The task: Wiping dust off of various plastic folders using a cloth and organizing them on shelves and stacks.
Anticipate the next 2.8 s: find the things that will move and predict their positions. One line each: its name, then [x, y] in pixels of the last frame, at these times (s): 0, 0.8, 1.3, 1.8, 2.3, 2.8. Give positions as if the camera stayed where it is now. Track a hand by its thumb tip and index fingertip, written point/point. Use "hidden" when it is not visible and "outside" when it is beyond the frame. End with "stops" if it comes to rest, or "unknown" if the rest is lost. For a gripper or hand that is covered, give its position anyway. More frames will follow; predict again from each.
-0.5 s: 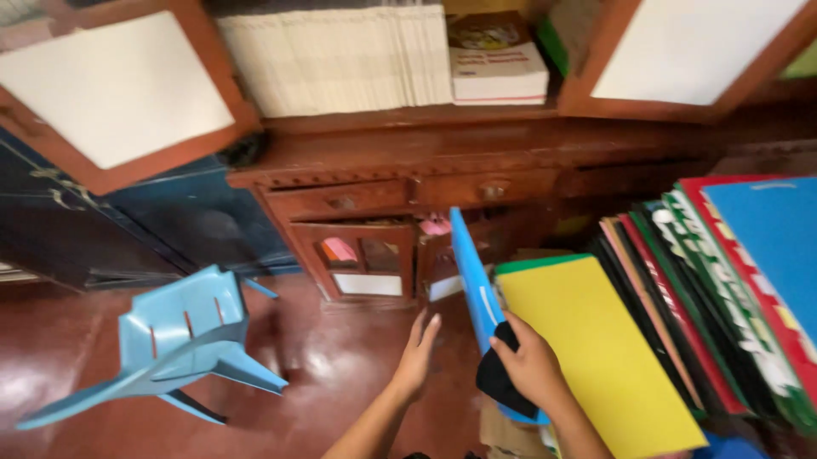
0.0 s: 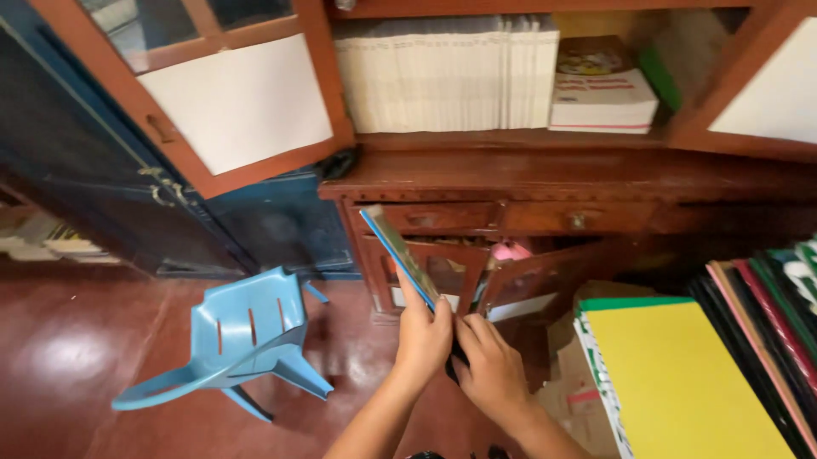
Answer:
blue plastic folder with printed cover: [419, 283] [449, 163] [477, 143] [474, 173] [475, 190] [470, 186]
black cloth: [453, 357] [514, 197] [516, 124] [459, 144] [415, 158] [480, 185]
left hand: [439, 307]/[395, 259] [453, 157]/[446, 154] [473, 132]/[456, 115] [452, 125]/[418, 144] [462, 161]/[436, 166] [449, 145]/[424, 157]
right hand: [456, 359]/[452, 321] [499, 182]/[482, 146] [513, 101]/[510, 64] [454, 165]/[433, 157] [409, 154]/[395, 138] [475, 173]/[467, 172]

